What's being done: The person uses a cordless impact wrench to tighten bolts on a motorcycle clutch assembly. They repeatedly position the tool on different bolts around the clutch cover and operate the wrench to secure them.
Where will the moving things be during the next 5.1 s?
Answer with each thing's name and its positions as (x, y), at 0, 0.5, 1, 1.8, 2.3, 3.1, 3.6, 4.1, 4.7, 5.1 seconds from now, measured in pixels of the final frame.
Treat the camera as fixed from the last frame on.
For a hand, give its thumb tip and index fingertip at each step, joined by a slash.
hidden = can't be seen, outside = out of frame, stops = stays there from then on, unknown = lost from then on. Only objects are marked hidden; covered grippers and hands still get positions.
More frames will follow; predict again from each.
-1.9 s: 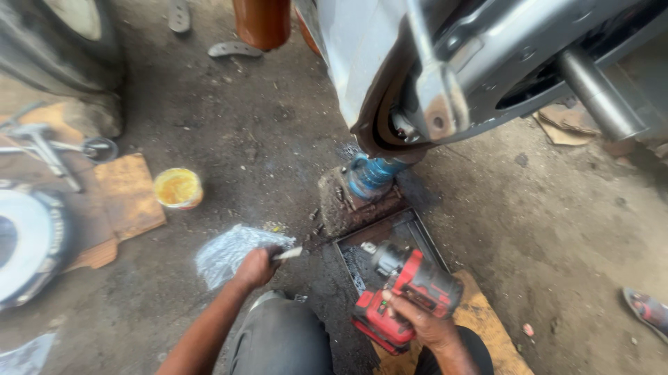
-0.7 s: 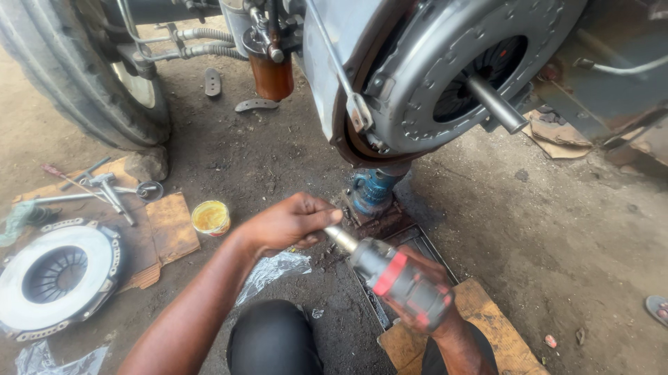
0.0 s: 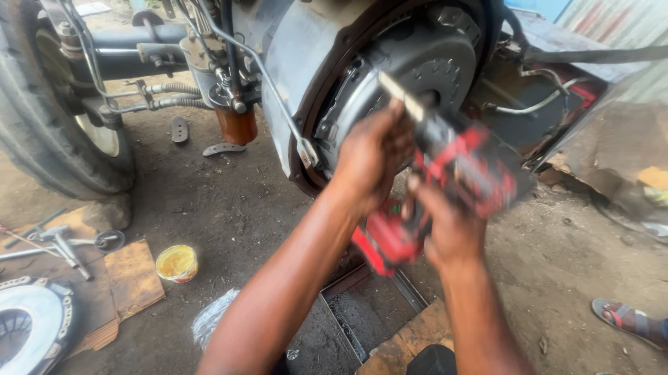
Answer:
red and black cordless impact wrench: (459, 172) (446, 107) (447, 106) (449, 122) (381, 235) (350, 215) (352, 216) (370, 252) (386, 265) (386, 250)
long metal socket: (398, 92) (384, 49) (380, 48) (389, 51) (339, 163) (318, 155) (318, 153) (335, 164) (366, 208) (366, 195)
left hand: (394, 102)/(420, 110) (387, 58)/(414, 69) (387, 53)/(411, 62) (406, 63)/(412, 86) (346, 179)/(368, 191) (317, 162)/(334, 165) (317, 160)/(334, 166) (343, 183)/(357, 194) (372, 219)/(377, 229) (367, 208)/(365, 218)
right hand: (413, 183)/(420, 161) (398, 126)/(411, 104) (401, 123)/(414, 105) (409, 143)/(423, 114) (353, 249)/(354, 240) (343, 223)/(348, 213) (330, 224)/(337, 213) (349, 247)/(355, 233) (364, 268)/(364, 266) (366, 254)/(366, 255)

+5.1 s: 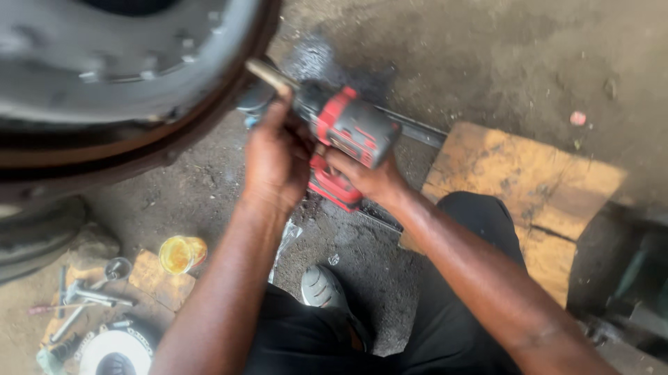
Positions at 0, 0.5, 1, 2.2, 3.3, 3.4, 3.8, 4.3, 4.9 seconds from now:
red and black cordless impact wrench: (347, 131) (310, 92) (315, 82) (342, 23) (339, 7) (338, 8) (341, 5) (330, 4) outside
long metal socket: (268, 74) (247, 43) hidden outside outside outside outside outside outside
left hand: (280, 94)/(287, 111) (245, 51)/(275, 55) (239, 41)/(275, 42) outside outside outside outside outside outside
right hand: (327, 151)/(327, 152) (290, 121)/(296, 107) (292, 112)/(295, 92) (312, 58)/(327, 21) (313, 48)/(315, 23) (314, 49)/(312, 27) (309, 44)/(311, 26) (308, 43)/(316, 1) outside

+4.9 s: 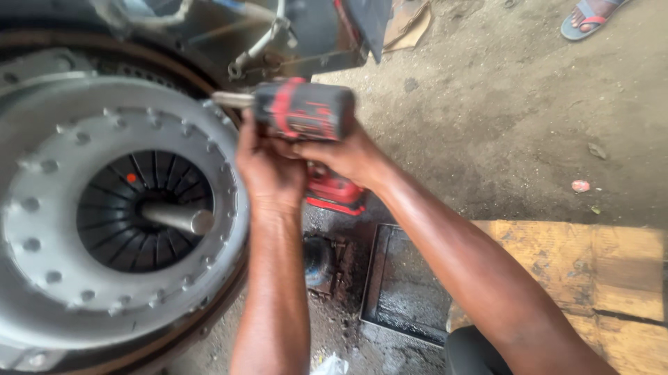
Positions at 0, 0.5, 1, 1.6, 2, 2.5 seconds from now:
red and black cordless impact wrench: (305, 115) (264, 84) (256, 88) (264, 79) (381, 211) (369, 350)
long metal socket: (232, 99) (196, 90) (192, 92) (192, 83) (321, 158) (315, 336)
left hand: (245, 114)/(272, 94) (208, 99)/(223, 73) (202, 100)/(217, 63) (200, 80)/(221, 50) (325, 187)/(348, 178) (325, 335)/(338, 323)
right hand: (297, 155)/(296, 131) (267, 125)/(257, 98) (262, 129)/(248, 96) (266, 120)/(259, 84) (364, 228)/(365, 216) outside/(354, 340)

